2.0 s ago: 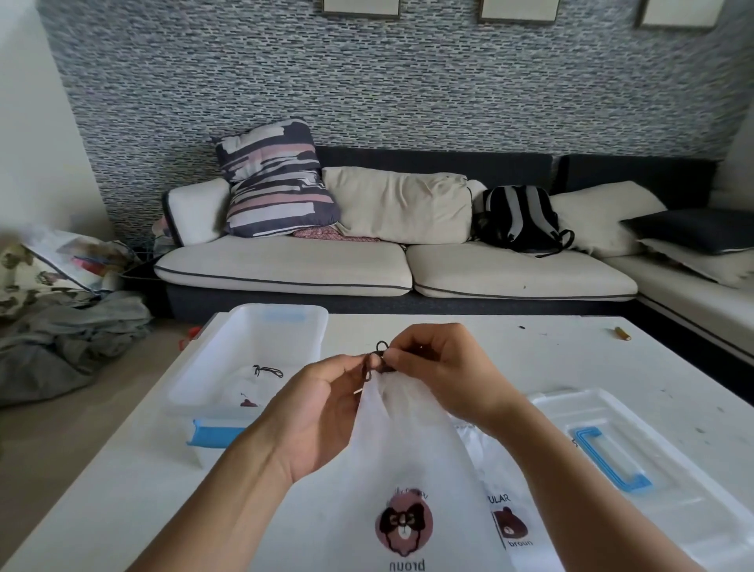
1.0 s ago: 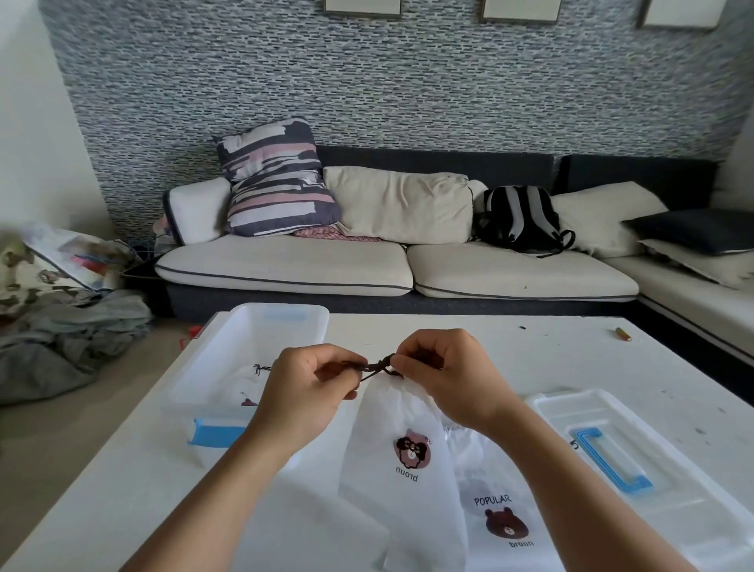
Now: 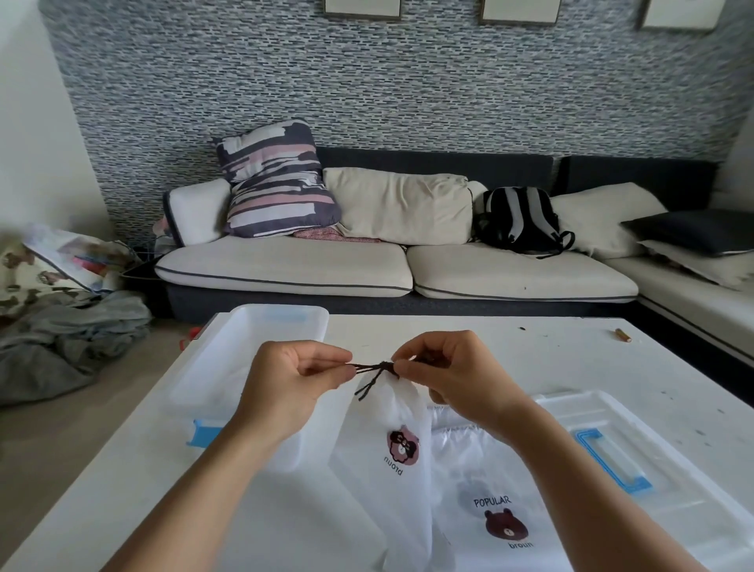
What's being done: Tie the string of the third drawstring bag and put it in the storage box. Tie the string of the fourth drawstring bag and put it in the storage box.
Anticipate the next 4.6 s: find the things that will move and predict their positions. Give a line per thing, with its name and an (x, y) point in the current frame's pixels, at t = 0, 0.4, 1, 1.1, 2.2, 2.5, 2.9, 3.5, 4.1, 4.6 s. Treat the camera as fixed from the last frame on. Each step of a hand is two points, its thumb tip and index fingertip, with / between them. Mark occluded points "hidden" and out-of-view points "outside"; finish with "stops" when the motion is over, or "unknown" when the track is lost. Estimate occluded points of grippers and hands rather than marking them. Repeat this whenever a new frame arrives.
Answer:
white drawstring bag with bear and black bow print: (389, 454) (373, 444) (340, 287) (295, 282) (248, 375) stops
white drawstring bag with brown bear print: (500, 512) (500, 512) (500, 512) (500, 512) (500, 512) (495, 508) (433, 444) (377, 435) (378, 416) (393, 396)
left hand: (352, 372)/(350, 357) (334, 356)/(336, 346) (294, 420)/(265, 385) (270, 431)/(251, 406) (351, 412)/(350, 396) (408, 473)/(405, 457) (430, 410)/(395, 347) (345, 343)/(336, 340) (271, 328)/(289, 331) (219, 338)/(217, 339)
right hand: (400, 365)/(399, 368) (407, 364)/(408, 342) (418, 278)/(416, 283) (376, 271)/(377, 274) (446, 452)/(450, 414) (471, 476)/(469, 420) (443, 379)/(454, 378) (446, 344)/(442, 365) (457, 327)/(452, 347) (536, 333)/(561, 340)

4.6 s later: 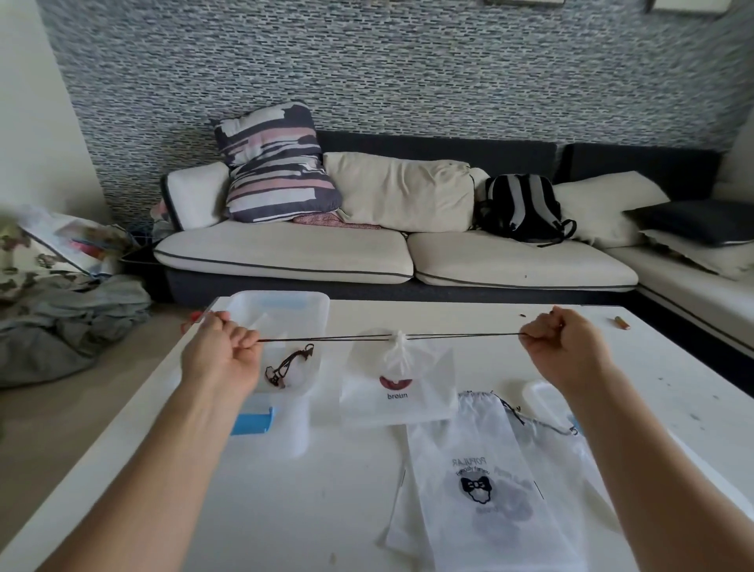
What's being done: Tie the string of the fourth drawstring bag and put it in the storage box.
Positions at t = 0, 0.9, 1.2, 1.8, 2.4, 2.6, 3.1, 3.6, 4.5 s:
white drawstring bag with brown bear print: (397, 377) (415, 438) (414, 437) (411, 442) (425, 464) (417, 469) (418, 458) (377, 385) (410, 421)
left hand: (222, 319)/(221, 320) (395, 334)/(407, 333) (405, 331)/(408, 331) (376, 314)/(384, 310) (388, 310)/(400, 311) (394, 318)/(406, 319) (376, 306)/(384, 308) (297, 288)/(304, 297) (389, 369)/(377, 388)
right hand: (539, 317)/(564, 324) (383, 323)/(377, 313) (394, 310)/(375, 323) (394, 362)/(396, 371) (390, 325)/(386, 352) (389, 340)/(380, 354) (405, 333)/(400, 334) (453, 327)/(436, 331) (415, 367)/(423, 378)

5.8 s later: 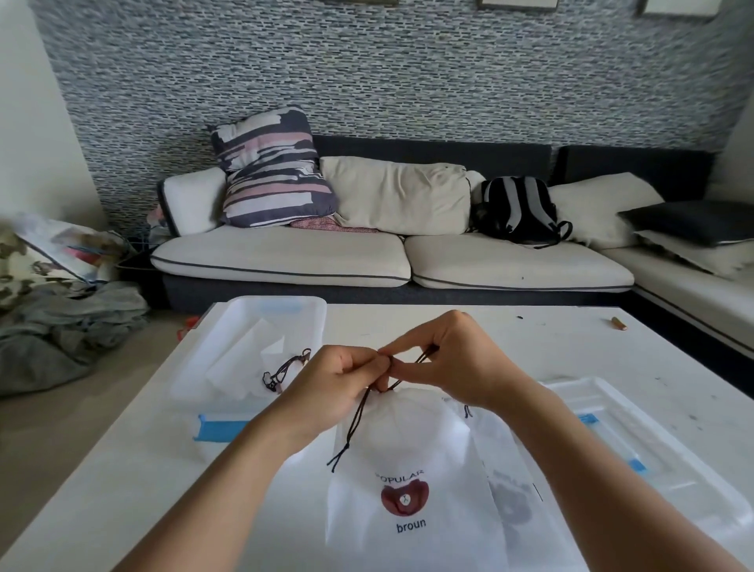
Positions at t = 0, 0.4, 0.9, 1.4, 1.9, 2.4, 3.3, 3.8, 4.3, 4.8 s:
white drawstring bag with brown bear print: (406, 478) (400, 474) (368, 472) (376, 472) (382, 446) (387, 444) (379, 466) (408, 451) (384, 442) (396, 450)
left hand: (388, 356)/(387, 391) (394, 357)/(405, 378) (388, 362)/(387, 364) (399, 375)/(408, 373) (368, 340)/(381, 344) (369, 332)/(381, 355) (386, 346)/(398, 362) (383, 336)/(399, 350) (365, 331)/(385, 336) (374, 336)/(395, 341)
right hand: (389, 362)/(380, 357) (403, 344)/(404, 347) (413, 357)/(422, 368) (400, 336)/(397, 340) (424, 330)/(423, 339) (383, 340)/(387, 357) (387, 355)/(391, 366) (386, 345)/(392, 361) (393, 352)/(393, 362) (384, 357)/(382, 363)

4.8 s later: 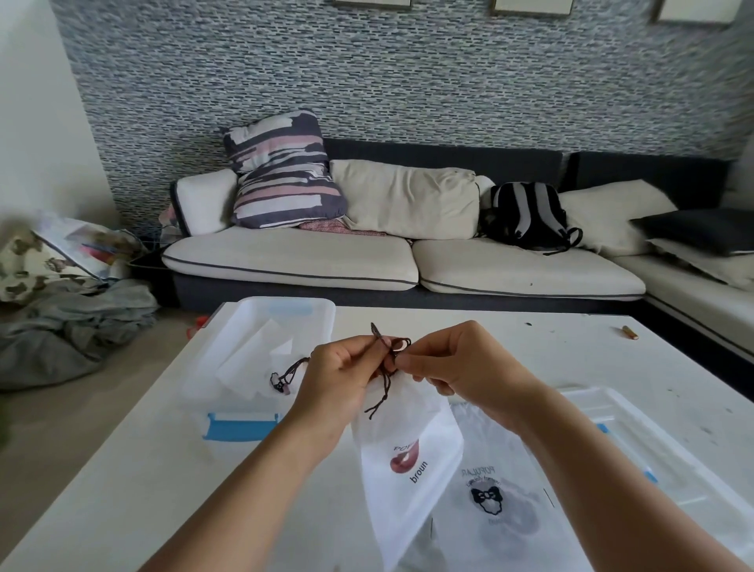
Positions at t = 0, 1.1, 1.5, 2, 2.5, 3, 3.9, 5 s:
white drawstring bag with brown bear print: (405, 454) (405, 472) (410, 452) (384, 420) (392, 440) (412, 485) (430, 435) (388, 460)
left hand: (385, 339)/(406, 345) (407, 362)/(408, 393) (383, 345)/(406, 358) (383, 345)/(388, 345) (389, 349)/(398, 350) (382, 365)/(402, 353) (384, 345)/(396, 346) (383, 348)/(396, 353)
right hand: (394, 361)/(392, 367) (408, 369)/(407, 382) (402, 358)/(405, 369) (395, 371)/(410, 374) (398, 361)/(399, 360) (393, 375)/(398, 371) (416, 362)/(408, 353) (393, 368)/(395, 367)

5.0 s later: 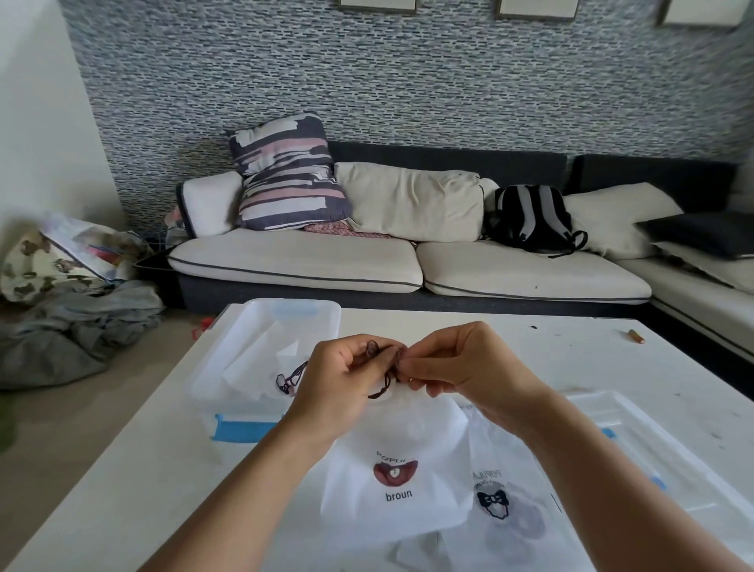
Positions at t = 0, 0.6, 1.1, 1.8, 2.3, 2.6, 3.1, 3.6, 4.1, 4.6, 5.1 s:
white drawstring bag with brown bear print: (396, 462) (402, 438) (446, 479) (423, 483) (472, 457) (435, 465) (445, 455) (399, 450) (412, 476) (385, 450) (422, 470)
left hand: (390, 351)/(404, 355) (403, 358)/(415, 359) (403, 351)/(415, 352) (412, 362)/(424, 355) (400, 349)/(410, 345) (395, 349)/(406, 345) (400, 351)/(406, 350) (367, 339)/(387, 329) (385, 356)/(395, 344) (396, 358)/(406, 355) (390, 347)/(405, 351)
right hand: (401, 370)/(403, 370) (402, 379)/(418, 384) (409, 363)/(401, 367) (437, 353)/(436, 374) (430, 315)/(422, 340) (419, 332)/(394, 343) (406, 367)/(408, 367) (416, 343)/(412, 360) (395, 344)/(389, 361) (397, 347)/(400, 369) (397, 343)/(403, 362)

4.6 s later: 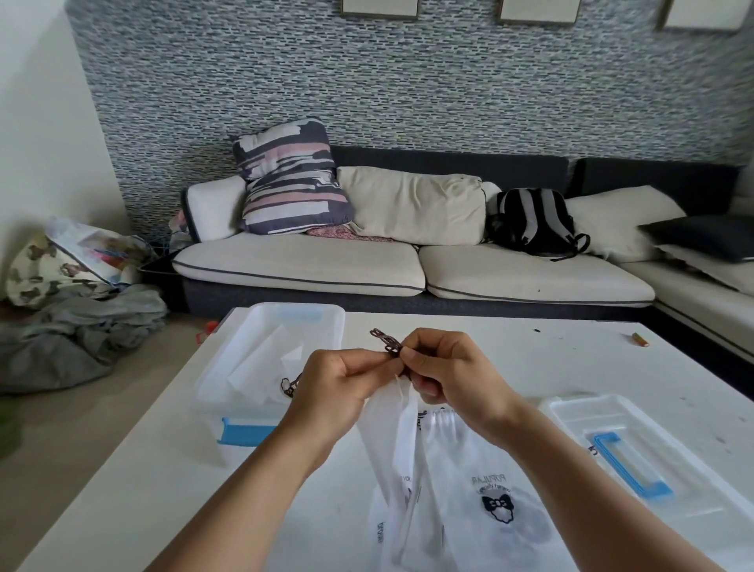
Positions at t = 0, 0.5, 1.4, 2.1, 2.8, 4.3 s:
white drawstring bag with brown bear print: (391, 454) (429, 474) (404, 454) (431, 453) (436, 475) (383, 416)
left hand: (401, 363)/(411, 359) (395, 352)/(411, 356) (373, 339)/(366, 330) (399, 360)/(409, 355) (398, 360)/(410, 373) (352, 359)/(356, 361)
right hand: (403, 352)/(406, 374) (402, 348)/(408, 367) (406, 350)/(406, 376) (405, 352)/(403, 373) (414, 352)/(424, 375) (402, 373)/(403, 344)

